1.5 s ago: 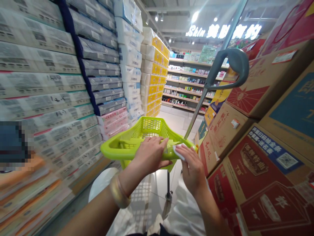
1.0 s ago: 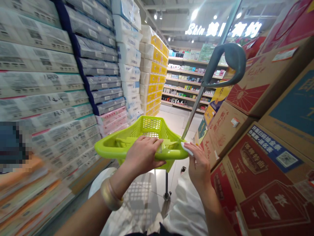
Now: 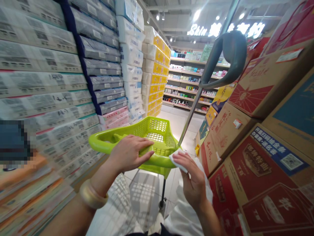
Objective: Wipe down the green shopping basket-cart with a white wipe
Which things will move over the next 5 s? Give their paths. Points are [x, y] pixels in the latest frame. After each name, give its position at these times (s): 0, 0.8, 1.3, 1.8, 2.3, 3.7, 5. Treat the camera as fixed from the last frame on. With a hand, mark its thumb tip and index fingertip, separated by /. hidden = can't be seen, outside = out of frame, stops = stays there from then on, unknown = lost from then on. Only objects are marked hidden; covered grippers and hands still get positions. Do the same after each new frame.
green shopping basket-cart: [150, 139] [151, 140] [152, 140] [153, 140] [153, 141] [160, 141] [162, 145]
white wipe: [177, 161] [162, 166] [157, 166] [155, 158] [178, 161] [169, 165] [148, 156]
left hand: [153, 152]/[154, 144] [149, 149]/[154, 146] [150, 149]/[155, 147] [151, 150]/[156, 148] [148, 152]/[154, 148] [153, 160]/[145, 170] [147, 154]/[141, 154]
right hand: [181, 165]/[174, 159] [170, 172]/[156, 166] [165, 172]/[150, 167] [161, 163]/[151, 155] [185, 165]/[174, 160] [173, 171]/[166, 165] [149, 166]/[151, 148]

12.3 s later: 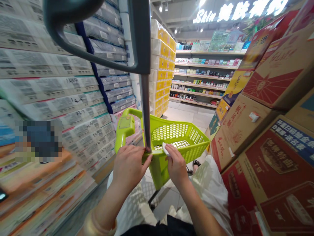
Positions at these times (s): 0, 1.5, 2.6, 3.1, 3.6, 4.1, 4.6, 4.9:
green shopping basket-cart: [166, 142] [167, 138] [169, 141] [167, 143] [166, 145] [166, 146] [163, 147] [161, 147]
white wipe: [165, 149] [154, 142] [164, 148] [158, 153] [152, 156] [155, 155] [164, 154] [150, 159]
left hand: [151, 154]/[147, 154] [148, 145]/[143, 142] [149, 149]/[145, 148] [147, 153]/[143, 151] [143, 155]/[138, 154] [142, 156]/[138, 155] [136, 155]/[132, 150] [141, 161]/[150, 151]
right hand: [168, 156]/[161, 146] [160, 147]/[151, 141] [166, 154]/[159, 146] [164, 160]/[155, 151] [160, 162]/[151, 152] [161, 162]/[152, 152] [167, 160]/[159, 151] [156, 166]/[148, 156]

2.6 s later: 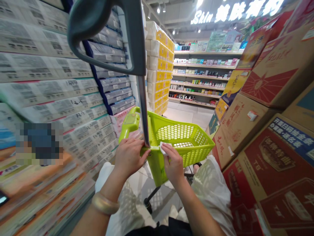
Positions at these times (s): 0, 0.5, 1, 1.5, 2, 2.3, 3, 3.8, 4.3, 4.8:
green shopping basket-cart: [169, 141] [167, 144] [166, 145] [165, 146] [163, 147] [161, 147] [160, 147] [158, 147] [158, 150] [158, 151]
white wipe: [164, 148] [158, 154] [152, 156] [155, 155] [164, 154] [150, 159] [160, 162] [160, 158] [171, 157] [173, 159]
left hand: [149, 150]/[145, 148] [148, 153]/[143, 152] [144, 156]/[139, 154] [143, 157]/[138, 155] [136, 155]/[133, 150] [142, 161]/[150, 151] [150, 163]/[154, 156] [157, 156]/[152, 159] [162, 166]/[156, 165] [161, 166]/[156, 167]
right hand: [166, 154]/[159, 147] [164, 160]/[156, 152] [160, 162]/[151, 153] [162, 162]/[153, 152] [167, 160]/[159, 151] [157, 166]/[148, 156] [165, 166]/[157, 159] [167, 164]/[159, 153] [174, 162]/[167, 153] [176, 164]/[169, 154]

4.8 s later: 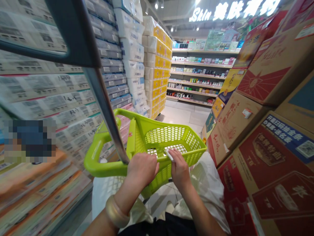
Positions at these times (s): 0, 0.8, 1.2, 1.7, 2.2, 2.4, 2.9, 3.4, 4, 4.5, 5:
white wipe: [170, 155] [169, 155] [166, 155] [167, 155] [166, 155] [154, 161] [160, 158] [166, 156] [155, 161] [159, 160] [165, 156]
left hand: [157, 163]/[152, 164] [154, 159]/[147, 161] [151, 159]/[144, 161] [148, 160]/[141, 163] [148, 161]/[142, 163] [148, 161]/[143, 162] [151, 163]/[145, 164] stops
right hand: [172, 161]/[165, 151] [172, 160]/[165, 150] [169, 161]/[161, 151] [170, 161]/[163, 151] [170, 161]/[162, 152] [162, 165]/[153, 155] [166, 164]/[157, 154] [168, 163]/[160, 153] [164, 166]/[155, 155] [165, 167]/[156, 155] [167, 164]/[159, 153]

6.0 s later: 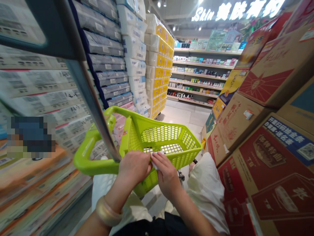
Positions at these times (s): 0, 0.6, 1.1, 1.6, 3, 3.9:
green shopping basket-cart: [150, 146] [147, 147] [144, 145] [144, 146] [143, 149] [144, 149]
white wipe: [154, 161] [169, 155] [174, 153] [173, 154] [164, 159] [165, 159]
left hand: [150, 161]/[146, 163] [146, 159]/[137, 159] [158, 161]/[154, 155] [157, 161]/[153, 159] [160, 162]/[157, 160] [160, 162]/[157, 160]
right hand: [162, 166]/[153, 155] [171, 161]/[163, 152] [175, 159]/[169, 150] [175, 160]/[168, 151] [171, 163]/[164, 153] [170, 164]/[163, 155]

